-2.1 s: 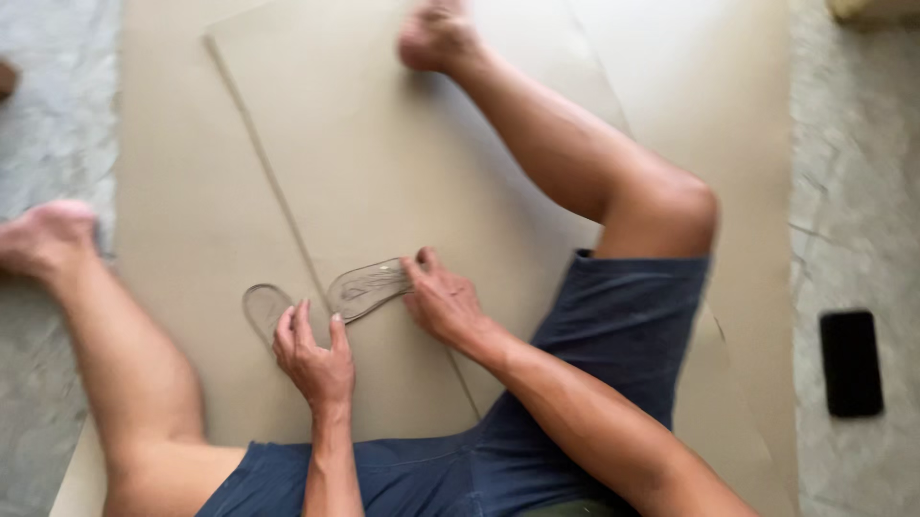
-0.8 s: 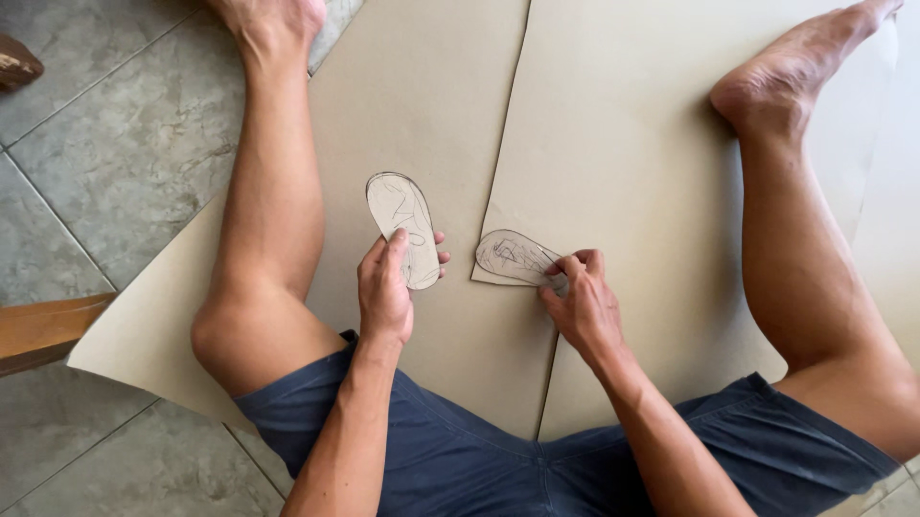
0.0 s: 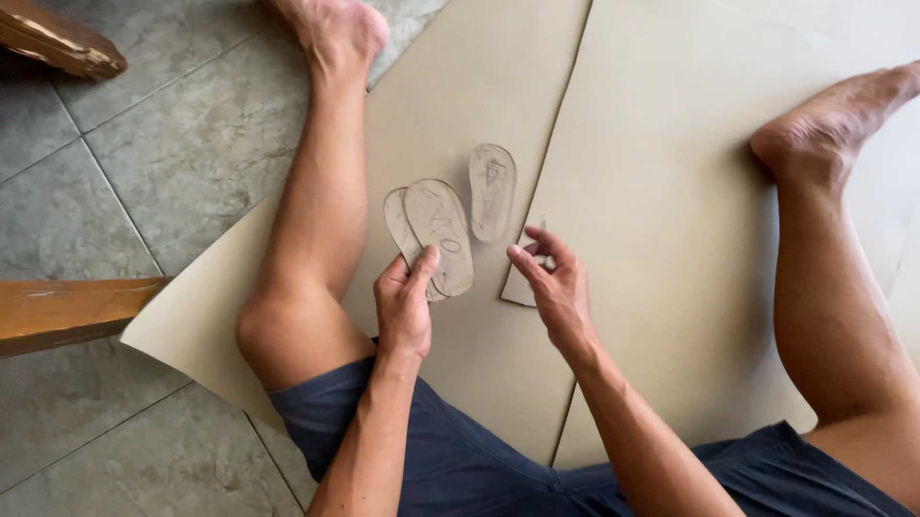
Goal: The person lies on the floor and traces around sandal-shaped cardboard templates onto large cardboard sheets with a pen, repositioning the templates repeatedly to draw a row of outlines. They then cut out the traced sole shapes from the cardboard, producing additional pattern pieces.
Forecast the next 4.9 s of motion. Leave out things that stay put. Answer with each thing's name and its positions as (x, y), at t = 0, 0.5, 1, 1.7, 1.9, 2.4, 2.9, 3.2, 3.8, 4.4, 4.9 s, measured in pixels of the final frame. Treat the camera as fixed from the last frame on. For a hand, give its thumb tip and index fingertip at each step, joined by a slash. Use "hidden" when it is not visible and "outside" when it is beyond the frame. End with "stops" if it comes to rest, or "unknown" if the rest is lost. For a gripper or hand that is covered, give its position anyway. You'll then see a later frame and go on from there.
cardboard sole template with dark scribbles: (492, 191) (473, 173) stops
cardboard sole template with looping pen marks: (440, 236) (440, 176) stops
scribbled cardboard sole template: (401, 223) (402, 235) (452, 206) stops
lightly marked cardboard sole template: hidden hidden (392, 248) (531, 293) (531, 293) (513, 289) (535, 286) (534, 291) stops
thin black and white pen: (545, 244) (516, 229) (501, 243) (586, 297) (586, 300) (572, 302) (593, 302) (581, 298) stops
left hand: (430, 249)/(439, 239) (400, 243)/(423, 235) (405, 256)/(406, 246) (497, 306)/(487, 277) (495, 307)/(487, 279) (486, 288)/(464, 260) (495, 305)/(485, 272) (496, 308)/(488, 281) stops
right hand: (514, 252)/(515, 243) (489, 237)/(490, 229) (478, 253)/(476, 250) (568, 300)/(571, 292) (570, 302)/(574, 292) (550, 308)/(549, 307) (567, 310)/(579, 290) (563, 317)/(575, 290) stops

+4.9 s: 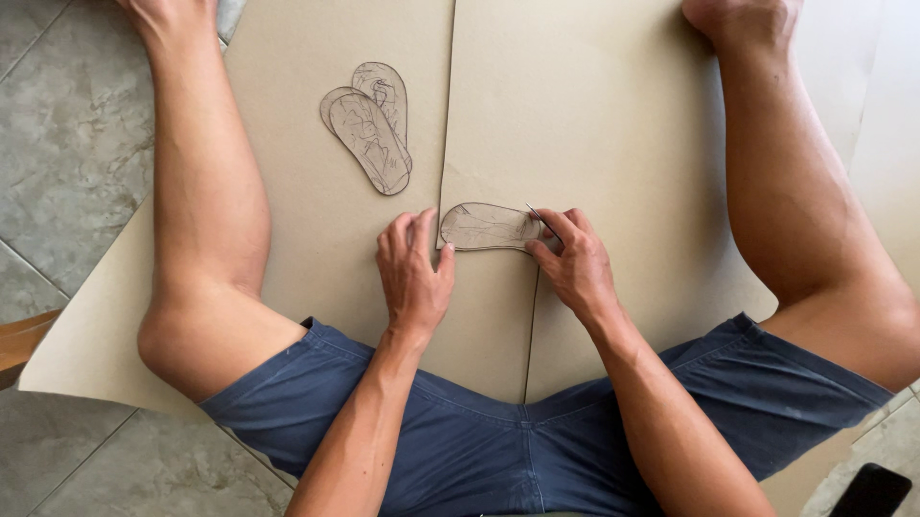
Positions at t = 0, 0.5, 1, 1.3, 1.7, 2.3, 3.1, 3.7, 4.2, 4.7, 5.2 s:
lightly marked cardboard sole template: (490, 227) (491, 225) (489, 229) (489, 229) (489, 229) (489, 229) (489, 229) (489, 229) (489, 229) (491, 231) (502, 185)
thin black and white pen: (543, 223) (548, 227) (570, 211) (619, 211) (604, 165) (457, 207) (524, 206) (499, 272) (481, 319) (588, 252) (558, 179)
left hand: (448, 247)/(441, 217) (517, 290)/(515, 237) (519, 291)/(518, 238) (519, 293)/(519, 240) (517, 293)/(518, 240) (517, 287)/(522, 242) (515, 279)/(531, 235) (528, 272)/(529, 247) (515, 247)/(523, 248) (488, 238)/(509, 217) (441, 198)/(428, 171)
right hand: (528, 245)/(532, 215) (533, 241)/(535, 211) (549, 218)/(567, 180) (624, 192)/(608, 174) (577, 180)/(562, 180) (452, 223)/(442, 225) (515, 211)/(512, 211) (478, 313)/(470, 294) (483, 302)/(473, 283) (573, 236)/(556, 228) (543, 195)/(543, 189)

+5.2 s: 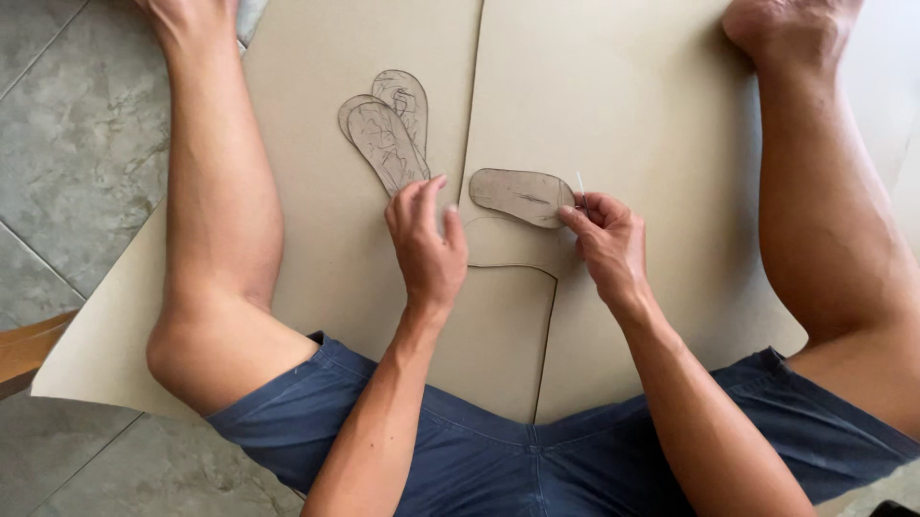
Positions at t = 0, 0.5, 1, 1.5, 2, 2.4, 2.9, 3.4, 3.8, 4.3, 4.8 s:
lightly marked cardboard sole template: (522, 197) (514, 204) (514, 204) (512, 201) (513, 206) (513, 206) (513, 206) (513, 206) (513, 206) (513, 206) (520, 159)
thin black and white pen: (581, 194) (578, 205) (574, 212) (560, 216) (486, 176) (445, 179) (559, 176) (570, 197) (579, 214) (591, 236) (601, 150)
left hand: (460, 209)/(447, 181) (477, 219)/(460, 193) (477, 220)/(462, 194) (521, 249)/(532, 213) (531, 257)/(540, 216) (532, 258)/(540, 220) (528, 255)/(543, 210) (540, 250)/(542, 247) (537, 220)/(542, 222) (518, 207)/(540, 184) (464, 153)/(468, 133)
right hand: (565, 210)/(565, 202) (554, 213)/(567, 188) (548, 230)/(565, 194) (556, 220)/(560, 191) (482, 194)/(475, 195) (458, 189)/(481, 197) (551, 179)/(545, 181) (484, 283)/(480, 252) (464, 283)/(461, 258) (581, 227)/(585, 204) (562, 166)/(570, 158)

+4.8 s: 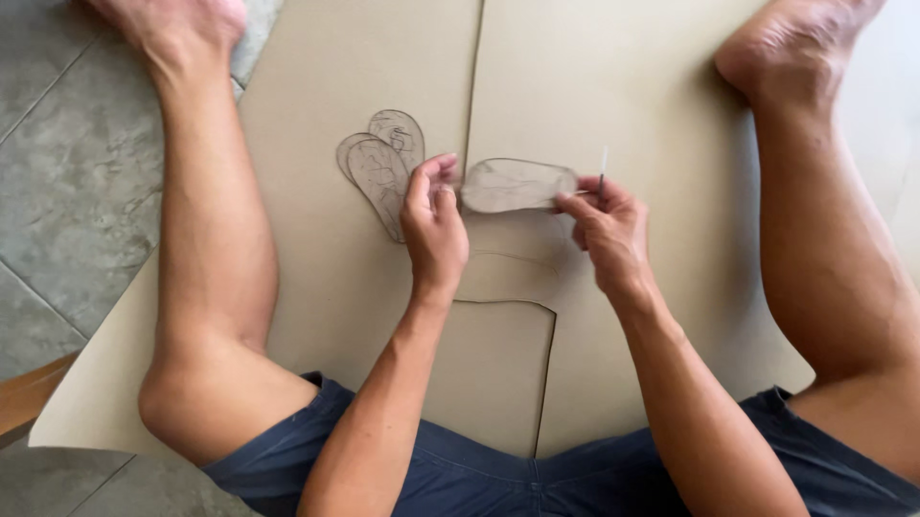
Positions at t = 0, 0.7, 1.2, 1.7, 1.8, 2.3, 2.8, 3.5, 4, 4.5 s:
lightly marked cardboard sole template: (519, 185) (519, 188) (520, 185) (516, 191) (516, 191) (516, 191) (516, 191) (516, 191) (519, 149) (526, 141)
thin black and white pen: (602, 178) (587, 190) (572, 194) (494, 154) (465, 154) (545, 142) (515, 311) (600, 222) (580, 136) (593, 130)
left hand: (462, 183)/(465, 162) (482, 209)/(464, 182) (530, 228)/(536, 194) (545, 247)/(555, 204) (546, 247)/(555, 201) (543, 235)/(555, 191) (549, 237)/(554, 221) (530, 201)/(550, 197) (473, 136)/(481, 117) (489, 153)/(471, 129)
right hand: (562, 195)/(570, 185) (559, 206)/(577, 183) (562, 200)/(572, 181) (485, 174)/(484, 188) (473, 173)/(480, 189) (542, 152)/(539, 160) (488, 288)/(486, 233) (593, 210)/(590, 186) (557, 158)/(555, 150) (561, 145)/(581, 123)

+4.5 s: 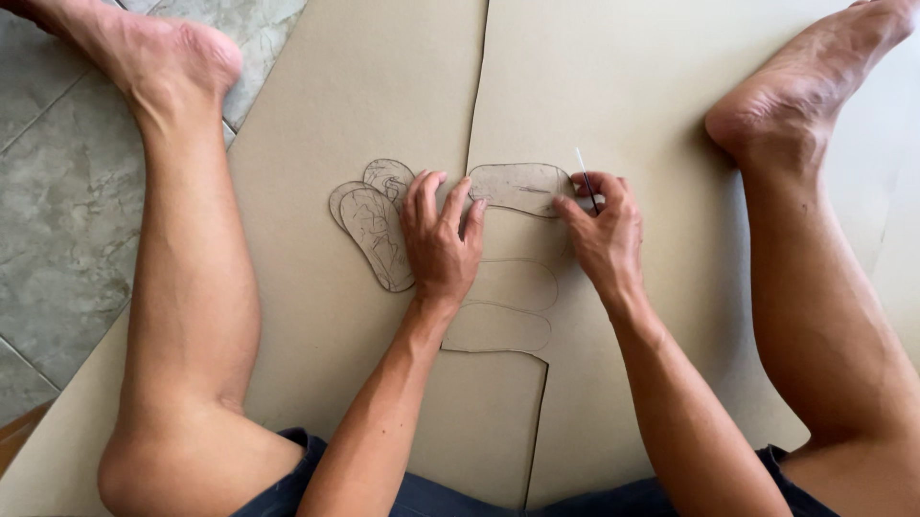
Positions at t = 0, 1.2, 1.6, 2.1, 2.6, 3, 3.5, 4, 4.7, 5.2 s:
lightly marked cardboard sole template: (520, 188) (524, 190) (524, 190) (524, 190) (524, 190) (524, 190) (524, 190) (530, 182) (489, 263) (468, 286)
thin black and white pen: (586, 181) (611, 123) (463, 147) (466, 141) (515, 174) (553, 201) (601, 233) (656, 297) (603, 328) (508, 309)
left hand: (484, 201)/(467, 178) (549, 236)/(551, 190) (541, 245)/(551, 197) (539, 240)/(553, 195) (535, 230)/(549, 208) (545, 234)/(549, 223) (535, 193)/(564, 194) (524, 204)/(551, 154) (488, 272)/(483, 263) (465, 298)/(450, 271)
right hand: (555, 195)/(575, 173) (570, 127)/(557, 140) (468, 164)/(482, 184) (469, 146)/(490, 175) (550, 268)/(529, 266) (474, 249)/(469, 213) (602, 216)/(604, 186) (633, 273)/(621, 259) (580, 311)/(564, 300) (494, 322)/(498, 330)

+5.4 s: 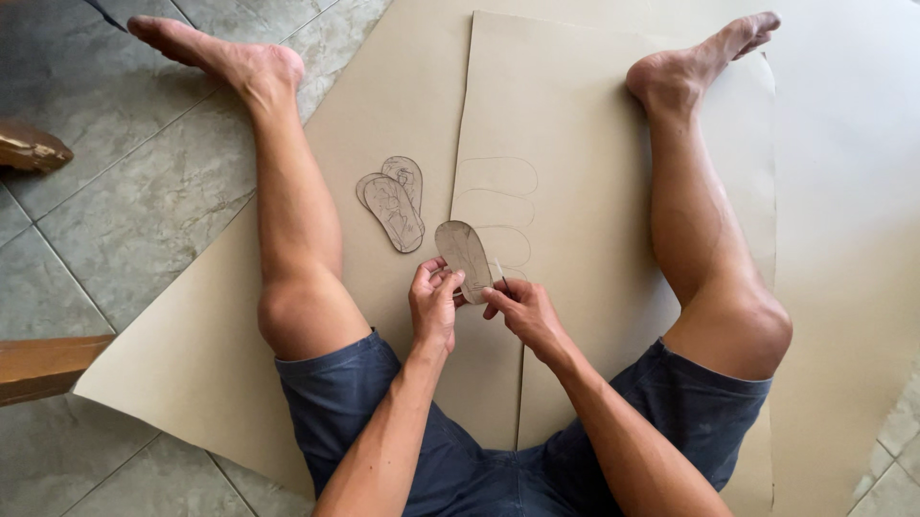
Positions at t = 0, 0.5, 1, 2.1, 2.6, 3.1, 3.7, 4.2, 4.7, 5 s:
lightly marked cardboard sole template: (464, 260) (472, 254) (511, 232) (450, 234) (502, 250) (519, 230) (528, 237) (525, 221) (502, 165) (499, 169)
thin black and white pen: (502, 277) hidden hidden (532, 261) hidden hidden hidden hidden (542, 156) (539, 166)
left hand: (461, 264)/(451, 250) (467, 259)/(462, 247) (503, 245)/(506, 242) (451, 244)/(437, 222) (484, 257)/(481, 234) (527, 253)/(514, 212) (529, 256)/(530, 217) (523, 207)/(517, 208) (476, 185)/(454, 156) (473, 185)/(458, 162)
right hand: (483, 288)/(483, 302) (482, 280)/(479, 297) (525, 247)/(521, 266) (516, 251)/(506, 256) (770, 64)/(774, 60) (696, 18)/outside outside unknown

